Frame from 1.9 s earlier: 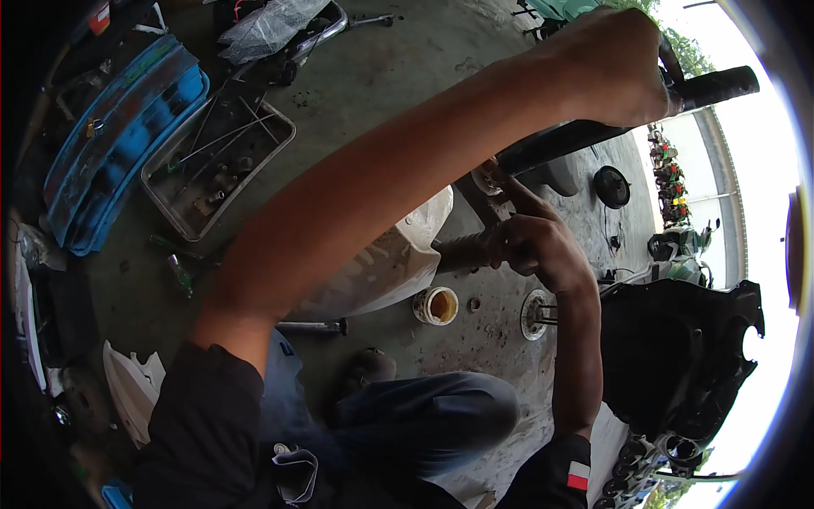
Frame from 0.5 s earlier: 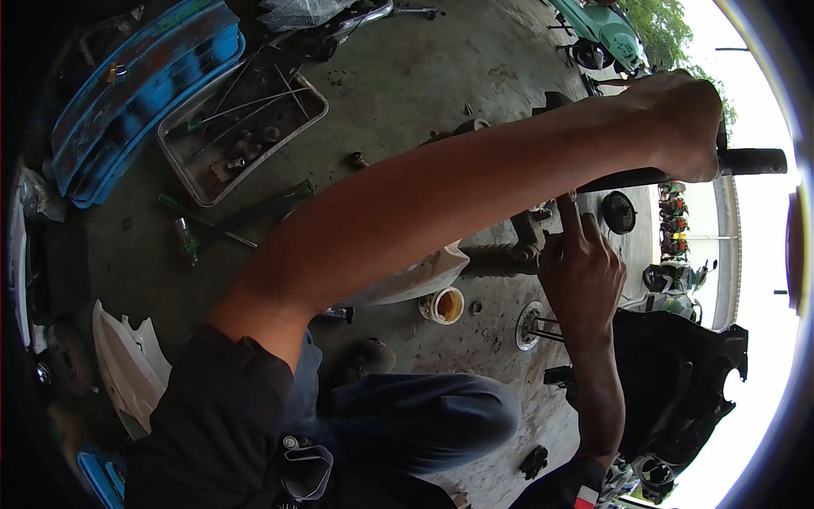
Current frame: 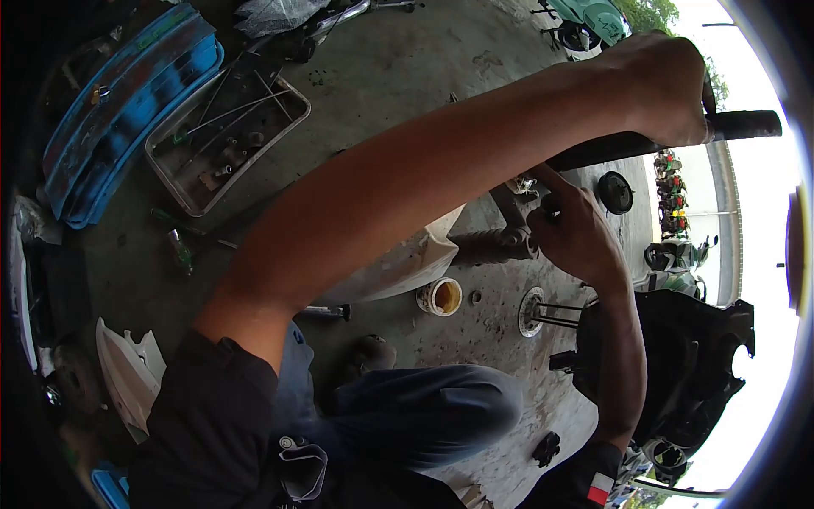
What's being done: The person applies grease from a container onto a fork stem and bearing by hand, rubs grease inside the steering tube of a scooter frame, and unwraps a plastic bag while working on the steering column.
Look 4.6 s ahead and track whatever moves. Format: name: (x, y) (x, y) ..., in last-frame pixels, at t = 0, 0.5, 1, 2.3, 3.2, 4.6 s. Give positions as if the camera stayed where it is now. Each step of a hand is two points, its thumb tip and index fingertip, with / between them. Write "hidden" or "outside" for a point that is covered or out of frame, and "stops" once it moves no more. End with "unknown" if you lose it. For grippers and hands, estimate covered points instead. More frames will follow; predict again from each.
scooter front fork with black stem and white fender: (506, 204) (508, 205) (511, 198) (517, 184) (483, 203) (492, 186)
left hand: (695, 140)/(689, 117) (695, 141)/(684, 115) (692, 144)/(689, 124) (699, 131)/(690, 106) (717, 193)/(700, 148) (708, 176)/(702, 140)
right hand: (536, 211)/(527, 165) (541, 237)/(527, 190) (503, 228)/(521, 183) (500, 227)/(527, 194) (577, 199)/(531, 157) (578, 192)/(523, 158)

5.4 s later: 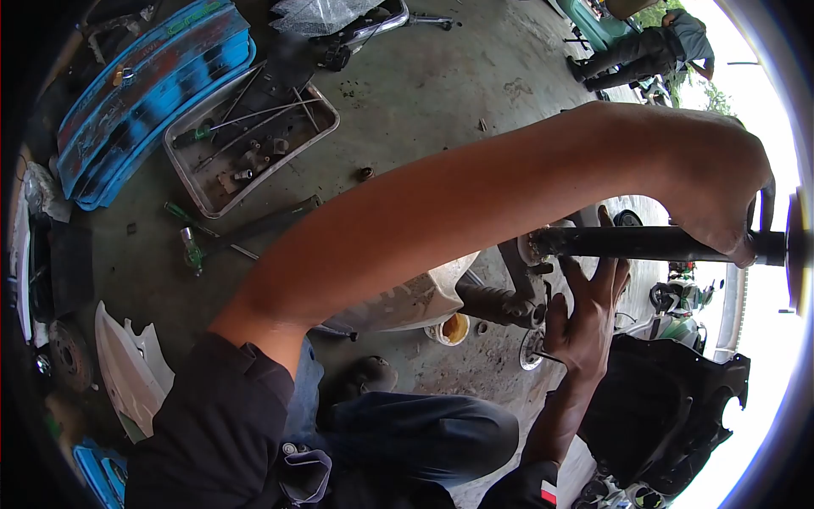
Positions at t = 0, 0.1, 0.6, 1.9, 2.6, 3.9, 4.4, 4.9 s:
scooter front fork with black stem and white fender: (515, 257) (514, 255) (516, 263) (529, 267) (532, 262) (539, 247) (535, 249) (532, 254)
left hand: (735, 274)/(733, 234) (738, 275)/(737, 237) (731, 256)/(740, 221) (725, 236)/(733, 207) (727, 238)/(729, 200) (730, 232)/(732, 197) (725, 223)/(729, 193) (728, 234)/(728, 193)
right hand: (561, 299)/(566, 249) (553, 309)/(563, 257) (536, 301)/(554, 225) (544, 294)/(546, 229) (573, 308)/(572, 245) (558, 283)/(570, 247) (560, 290)/(573, 220) (567, 295)/(554, 237)

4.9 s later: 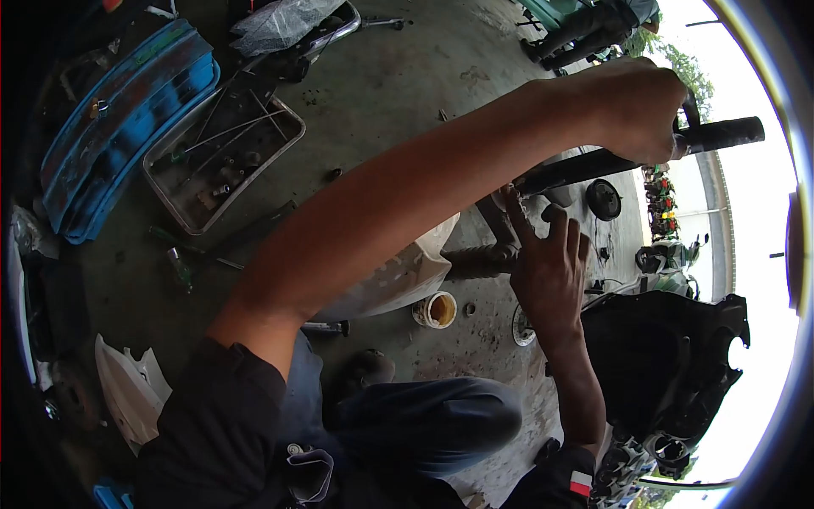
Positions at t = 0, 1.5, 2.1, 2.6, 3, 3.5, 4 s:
scooter front fork with black stem and white fender: (492, 211) (482, 209) (499, 216) (499, 209) (496, 204) (497, 202) (513, 198)
left hand: (677, 158)/(670, 123) (683, 166)/(682, 139) (669, 147)/(663, 119) (664, 148)/(648, 117) (660, 149)/(658, 122) (659, 143)/(652, 113) (679, 145)/(689, 123)
right hand: (536, 248)/(511, 194) (536, 209)/(535, 194) (525, 242)/(527, 201) (487, 230)/(516, 183) (489, 232)/(507, 189) (511, 231)/(520, 201) (504, 226)/(523, 204)

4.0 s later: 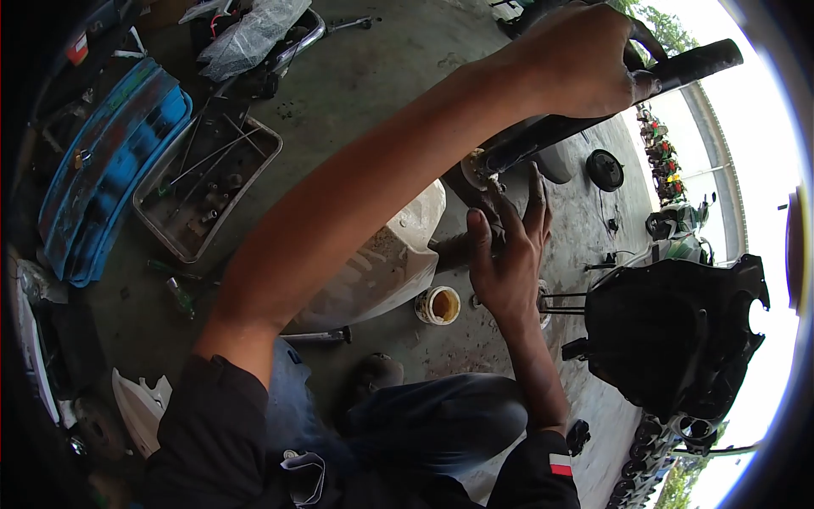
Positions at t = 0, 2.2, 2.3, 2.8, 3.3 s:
scooter front fork with black stem and white fender: (468, 182) (508, 215) (518, 218) (523, 221) (536, 231)
left hand: (657, 86)/(665, 59) (680, 151)/(671, 105) (678, 152)/(669, 107) (671, 159)/(662, 116) (677, 170)/(668, 130)
right hand: (475, 213)/(495, 186) (448, 326)/(459, 309) (441, 328)/(451, 311) (427, 323)/(432, 315) (452, 319)/(461, 301)

